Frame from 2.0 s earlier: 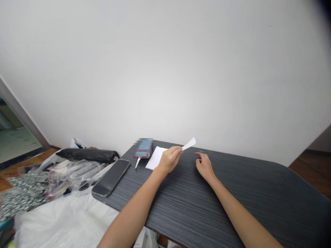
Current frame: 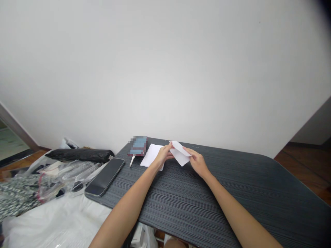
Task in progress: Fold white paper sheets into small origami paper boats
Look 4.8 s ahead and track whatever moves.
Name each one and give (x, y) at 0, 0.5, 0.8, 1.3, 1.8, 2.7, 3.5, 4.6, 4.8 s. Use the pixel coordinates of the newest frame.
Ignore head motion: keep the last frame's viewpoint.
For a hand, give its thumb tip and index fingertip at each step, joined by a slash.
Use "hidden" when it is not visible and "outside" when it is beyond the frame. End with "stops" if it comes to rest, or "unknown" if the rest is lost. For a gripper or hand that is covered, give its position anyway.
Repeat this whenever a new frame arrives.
white paper sheet: (180, 154) (174, 150) (179, 153) (177, 157) (179, 160) (180, 161) (181, 161) stops
left hand: (172, 143)/(176, 147) (173, 147)/(174, 147) (178, 151)/(179, 150) (177, 148)/(177, 146) stops
right hand: (190, 156)/(183, 147) (185, 154)/(185, 140) (186, 152)/(183, 151) (184, 153)/(183, 151) (185, 151)/(184, 152) (185, 151)/(186, 152) (185, 152)/(186, 151) (189, 152)/(187, 154) (188, 153)/(187, 156)

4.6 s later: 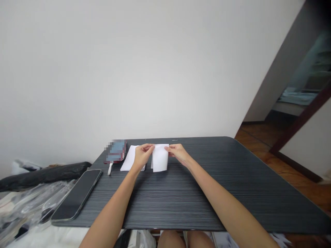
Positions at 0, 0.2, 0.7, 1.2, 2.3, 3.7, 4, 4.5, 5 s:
white paper sheet: (160, 158) (161, 157) (159, 155) (155, 152) (164, 153) (163, 154) (164, 155) stops
left hand: (155, 147)/(156, 147) (155, 147)/(156, 146) (153, 146)/(153, 146) (146, 143)/(146, 143) (156, 151)/(158, 150) (162, 150)/(163, 148) (162, 151)/(164, 149) stops
right hand: (165, 148)/(165, 150) (165, 149)/(165, 151) (163, 158)/(163, 159) (167, 170)/(167, 171) (171, 148)/(168, 148) (167, 150)/(166, 152) stops

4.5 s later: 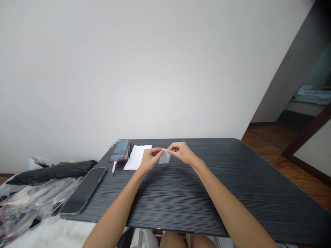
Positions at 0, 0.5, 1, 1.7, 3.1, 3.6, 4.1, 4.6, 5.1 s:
white paper sheet: (165, 156) (164, 158) (165, 156) (165, 155) (171, 152) (166, 151) (168, 148) (169, 151) (167, 152)
right hand: (167, 151)/(168, 153) (168, 152)/(169, 154) (167, 149)/(167, 148) (167, 149)/(166, 152) (173, 148)/(171, 146) (169, 153)/(168, 149) (170, 146)/(170, 148) (170, 147)/(172, 148) (168, 148)/(170, 146)

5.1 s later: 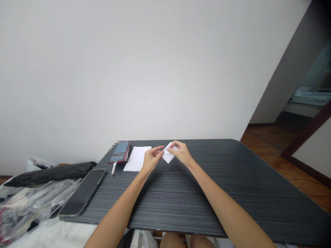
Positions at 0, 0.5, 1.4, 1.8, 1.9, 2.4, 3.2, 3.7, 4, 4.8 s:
white paper sheet: (168, 153) (167, 151) (169, 153) (170, 156) (170, 157) (170, 159) (169, 158) (170, 158) (170, 155) (165, 160)
left hand: (164, 152)/(165, 147) (163, 151)/(162, 144) (162, 158)/(168, 152) (164, 155)/(166, 160) (166, 155)/(167, 161) (163, 154)/(166, 158) (164, 156)/(166, 159) (166, 156)/(165, 161) (163, 152)/(167, 151) (164, 152)/(164, 153)
right hand: (168, 149)/(170, 147) (170, 151)/(174, 136) (173, 154)/(170, 151) (169, 154)/(167, 154) (169, 156)/(166, 156) (171, 157)/(165, 156) (169, 156)/(165, 153) (167, 156)/(167, 157) (170, 150)/(169, 154) (168, 156)/(170, 155)

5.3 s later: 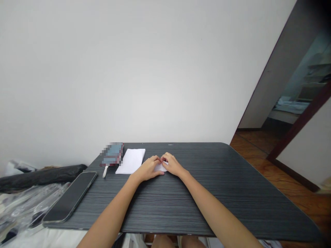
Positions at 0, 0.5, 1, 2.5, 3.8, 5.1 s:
left hand: (164, 173)/(164, 166) (163, 169)/(165, 165) (163, 167)/(164, 165) (155, 162)/(157, 160) (157, 165)/(159, 161) (157, 164)/(162, 162)
right hand: (163, 162)/(161, 162) (165, 166)/(160, 164) (164, 166)/(160, 167) (170, 161)/(166, 159) stops

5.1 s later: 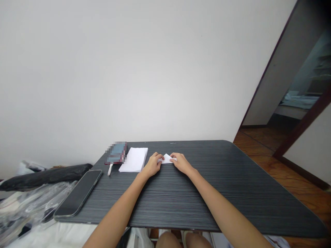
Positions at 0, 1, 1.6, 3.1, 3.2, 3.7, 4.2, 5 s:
white paper sheet: (167, 159) (167, 160) (167, 160) (166, 156) (166, 156) (167, 156) (168, 162) (168, 152)
left hand: (160, 161)/(165, 160) (159, 163)/(166, 159) (160, 165)/(160, 169) (161, 155)/(160, 156) stops
right hand: (171, 159)/(169, 159) (172, 159)/(172, 158) (178, 166)/(174, 166) (172, 157)/(172, 156) (173, 158)/(171, 156) (177, 155)/(175, 148) (177, 160)/(175, 158) (177, 154)/(177, 154)

